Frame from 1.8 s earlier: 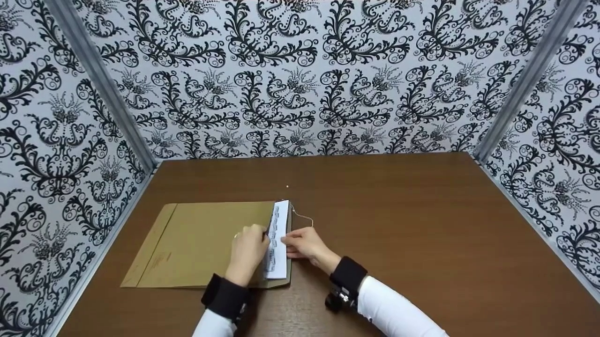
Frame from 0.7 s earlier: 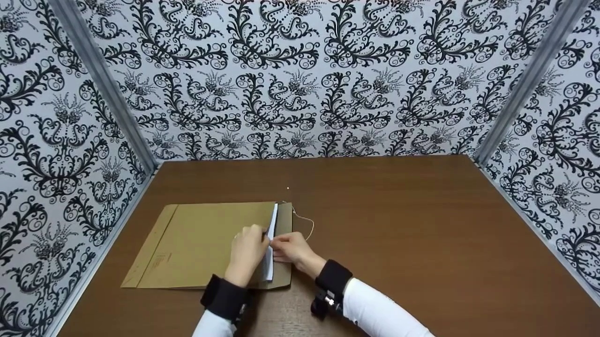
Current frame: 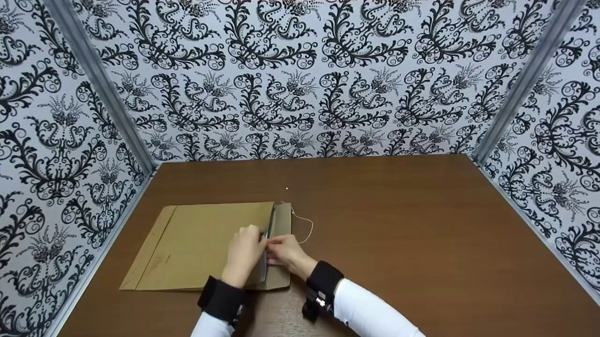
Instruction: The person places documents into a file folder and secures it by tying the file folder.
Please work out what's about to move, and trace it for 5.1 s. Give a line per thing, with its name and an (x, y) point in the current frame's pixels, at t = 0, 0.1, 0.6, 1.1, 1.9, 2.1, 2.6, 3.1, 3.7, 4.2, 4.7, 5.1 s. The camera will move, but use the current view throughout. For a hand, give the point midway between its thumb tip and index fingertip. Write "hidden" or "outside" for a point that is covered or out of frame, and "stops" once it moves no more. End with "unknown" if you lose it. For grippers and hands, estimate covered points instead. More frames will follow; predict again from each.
left hand: (264, 241) (264, 241) (265, 236) (266, 241) (268, 246) (268, 246) (270, 251) (269, 253) (257, 253) (253, 246) stops
right hand: (267, 247) (265, 247) (260, 250) (263, 256) (280, 256) (285, 256) (287, 260) (279, 255) (272, 268) (273, 276) stops

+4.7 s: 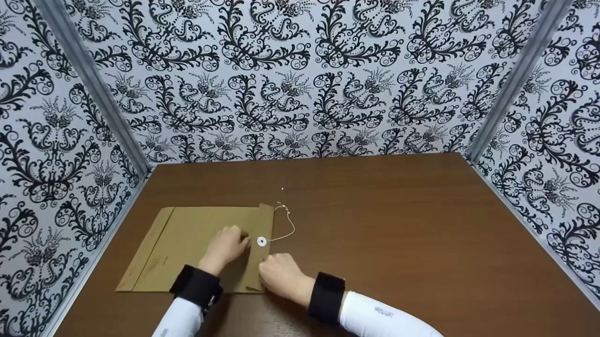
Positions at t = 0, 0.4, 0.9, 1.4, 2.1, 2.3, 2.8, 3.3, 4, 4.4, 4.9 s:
brown string-tie file envelope: (204, 248) (204, 248) (203, 249) (204, 249) (229, 253) (239, 255) (264, 262) (289, 267) (310, 267) (322, 266) (326, 265)
left hand: (248, 246) (248, 246) (260, 231) (260, 227) (278, 226) (284, 226) (291, 225) (296, 225) (300, 229) (301, 232) unknown
right hand: (269, 275) (270, 279) (265, 282) (265, 282) (298, 273) (308, 269) (330, 256) (344, 244) (348, 229) (346, 217) (345, 216)

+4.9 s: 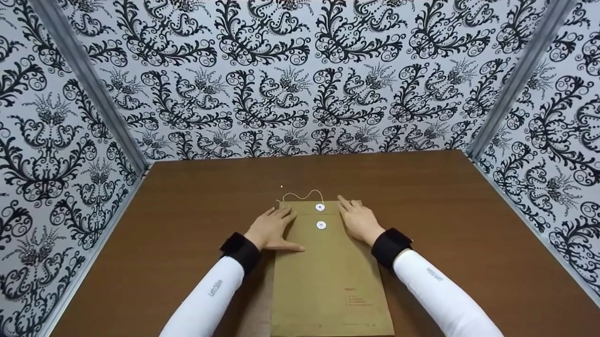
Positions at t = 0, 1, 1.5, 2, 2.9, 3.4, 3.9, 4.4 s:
right hand: (345, 215) (334, 229) stops

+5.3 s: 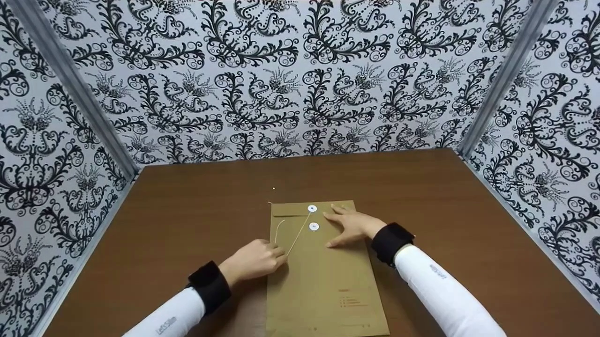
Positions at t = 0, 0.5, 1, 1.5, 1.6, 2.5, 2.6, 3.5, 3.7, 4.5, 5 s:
left hand: (280, 260) (290, 266) (305, 273) (327, 272) (328, 271) (311, 252) (305, 245) (307, 231) (308, 231) unknown

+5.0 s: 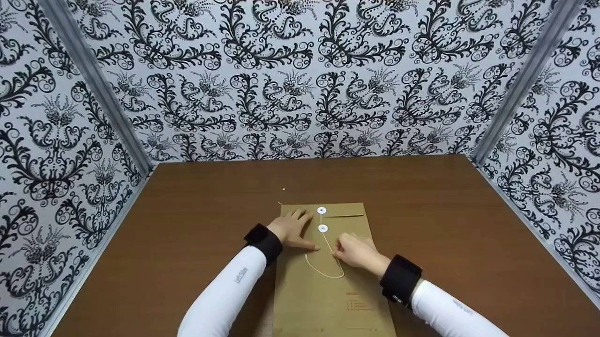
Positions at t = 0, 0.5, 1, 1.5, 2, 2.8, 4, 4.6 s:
right hand: (339, 258) (340, 253) (348, 252) (358, 231) (351, 215) (340, 207) (320, 206) (330, 210)

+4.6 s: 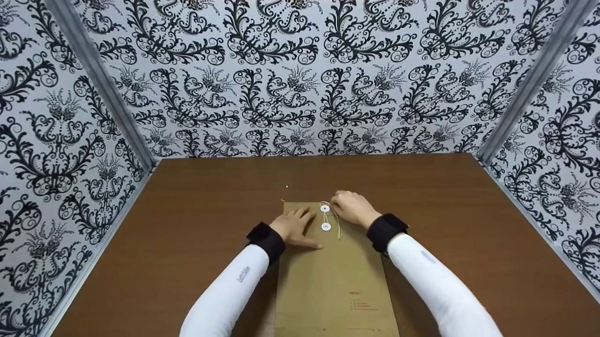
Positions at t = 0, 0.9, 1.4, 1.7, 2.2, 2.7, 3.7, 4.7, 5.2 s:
left hand: (319, 231) (320, 231) (316, 221) (321, 215) (318, 214) (312, 219) (303, 234) (311, 262) (321, 274)
right hand: (334, 209) (343, 223) (344, 226) (351, 230) (351, 231) (349, 230) (350, 231) (344, 226) (344, 226)

